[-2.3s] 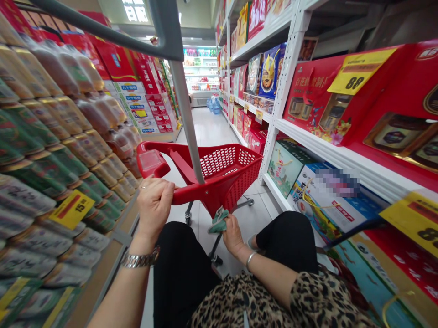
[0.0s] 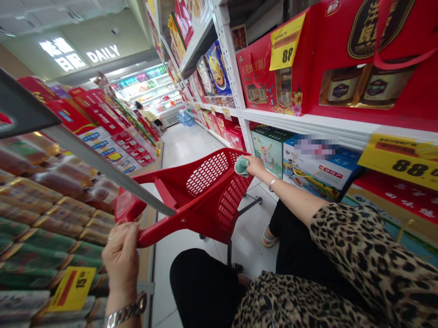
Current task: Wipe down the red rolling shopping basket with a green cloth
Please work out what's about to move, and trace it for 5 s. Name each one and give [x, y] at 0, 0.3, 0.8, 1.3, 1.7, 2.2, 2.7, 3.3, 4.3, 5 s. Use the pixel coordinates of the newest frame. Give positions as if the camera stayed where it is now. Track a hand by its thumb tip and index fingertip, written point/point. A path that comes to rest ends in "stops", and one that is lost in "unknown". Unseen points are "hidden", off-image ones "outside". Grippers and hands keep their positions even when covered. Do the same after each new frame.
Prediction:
red rolling shopping basket: [204, 193] [204, 192] [200, 188] [197, 191] [194, 193] [196, 194] [194, 197] [193, 196] [192, 199] [190, 200]
green cloth: [242, 166] [220, 185] [191, 205] [196, 200] [213, 193] [253, 173] [253, 180] [201, 224] [251, 195] [248, 190]
left hand: [136, 228]/[141, 236] [137, 225]/[140, 233] [131, 220]/[132, 223] [148, 202]/[142, 203] [139, 202]/[128, 211] [135, 205]/[126, 211] [135, 206]/[126, 210] [141, 204]/[137, 206] [134, 214]/[126, 218] [133, 215]/[125, 220]
right hand: [235, 163]/[238, 158] [224, 186]/[217, 179] [201, 202]/[187, 196] [204, 198]/[191, 194] [221, 190]/[207, 186] [260, 175]/[252, 167] [254, 185]/[254, 179] [212, 227]/[204, 223] [258, 198]/[254, 194] [250, 195]/[252, 190]

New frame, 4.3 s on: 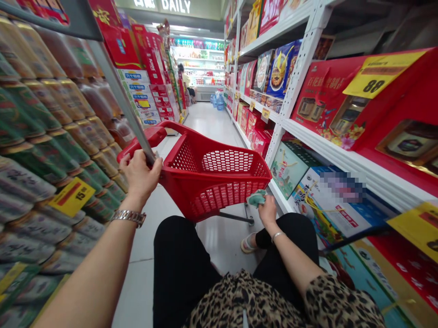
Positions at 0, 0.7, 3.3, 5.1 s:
green cloth: [257, 198] [257, 193] [247, 190] [245, 198]
right hand: [262, 203]/[260, 198] [257, 197]/[260, 194] [252, 196]/[250, 189] [250, 201]/[241, 192]

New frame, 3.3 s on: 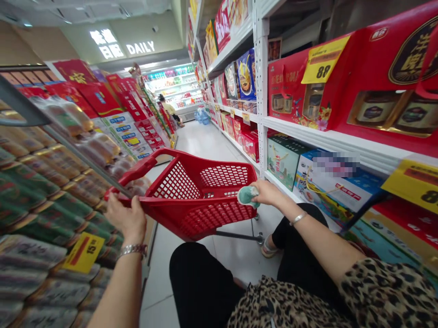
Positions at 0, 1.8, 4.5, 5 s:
green cloth: [247, 195] [247, 204] [241, 222] [240, 217]
right hand: [253, 200]/[250, 193] [252, 205]/[241, 200] [245, 229]/[239, 231] [247, 220]/[239, 222]

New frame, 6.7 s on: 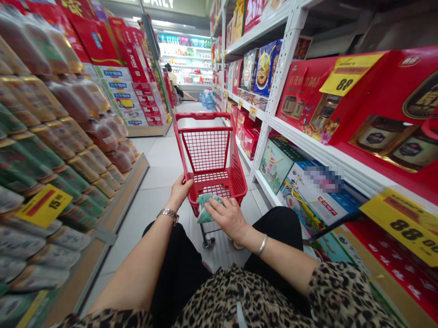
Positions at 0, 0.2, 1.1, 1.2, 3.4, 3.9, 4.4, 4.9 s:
red rolling shopping basket: [211, 169] [210, 170] [207, 171] [207, 172] hidden hidden hidden [225, 177]
green cloth: [207, 206] [215, 205] [222, 200] [221, 201] [226, 182] [242, 165] [230, 184] [218, 209]
left hand: [193, 181]/[193, 171] [193, 181]/[193, 172] [185, 178]/[180, 172] [186, 182]/[180, 174] unknown
right hand: [213, 214]/[203, 209] [223, 208]/[213, 203] [235, 203]/[223, 196] [233, 204]/[221, 197] [234, 182]/[224, 171] [246, 168]/[247, 161] [233, 188]/[233, 180] [224, 218]/[220, 209]

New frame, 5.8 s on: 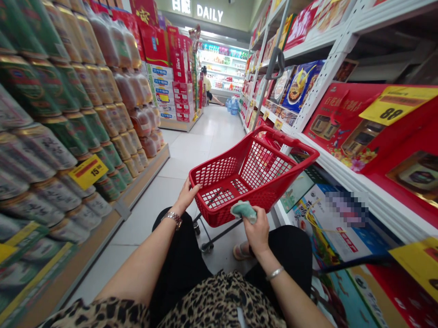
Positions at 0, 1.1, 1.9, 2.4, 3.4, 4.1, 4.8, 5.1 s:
red rolling shopping basket: [241, 182] [240, 185] [237, 184] [234, 183] [232, 184] [231, 182] stops
green cloth: [244, 210] [247, 215] [237, 222] [278, 188] [279, 191] [280, 165] [238, 185] [221, 192]
left hand: [200, 185]/[196, 174] [198, 183]/[194, 174] [199, 183]/[194, 173] [198, 182]/[192, 173] [196, 181]/[189, 173] [195, 181]/[188, 173] [192, 182]/[186, 172] [188, 182]/[183, 172]
right hand: [247, 214]/[250, 210] [252, 220]/[252, 214] [238, 229]/[240, 222] [276, 195]/[282, 192] [280, 197]/[283, 190] [283, 172]/[281, 166] [242, 191]/[241, 186] [226, 198]/[227, 192]

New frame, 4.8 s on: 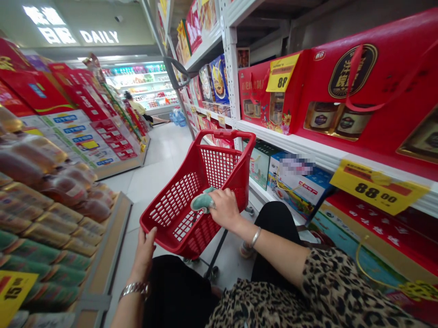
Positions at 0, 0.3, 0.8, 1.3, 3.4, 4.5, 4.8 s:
red rolling shopping basket: [198, 197] [197, 199] [197, 203] [198, 202] hidden [187, 202] [187, 205]
green cloth: [203, 200] [189, 218] [227, 170] [243, 140] [230, 165] [245, 151] [233, 163]
right hand: [210, 205]/[208, 199] [197, 221]/[196, 215] [233, 173]/[229, 170] [249, 143]/[248, 140] [239, 165]/[235, 162] [250, 156]/[242, 149] [239, 165]/[232, 161]

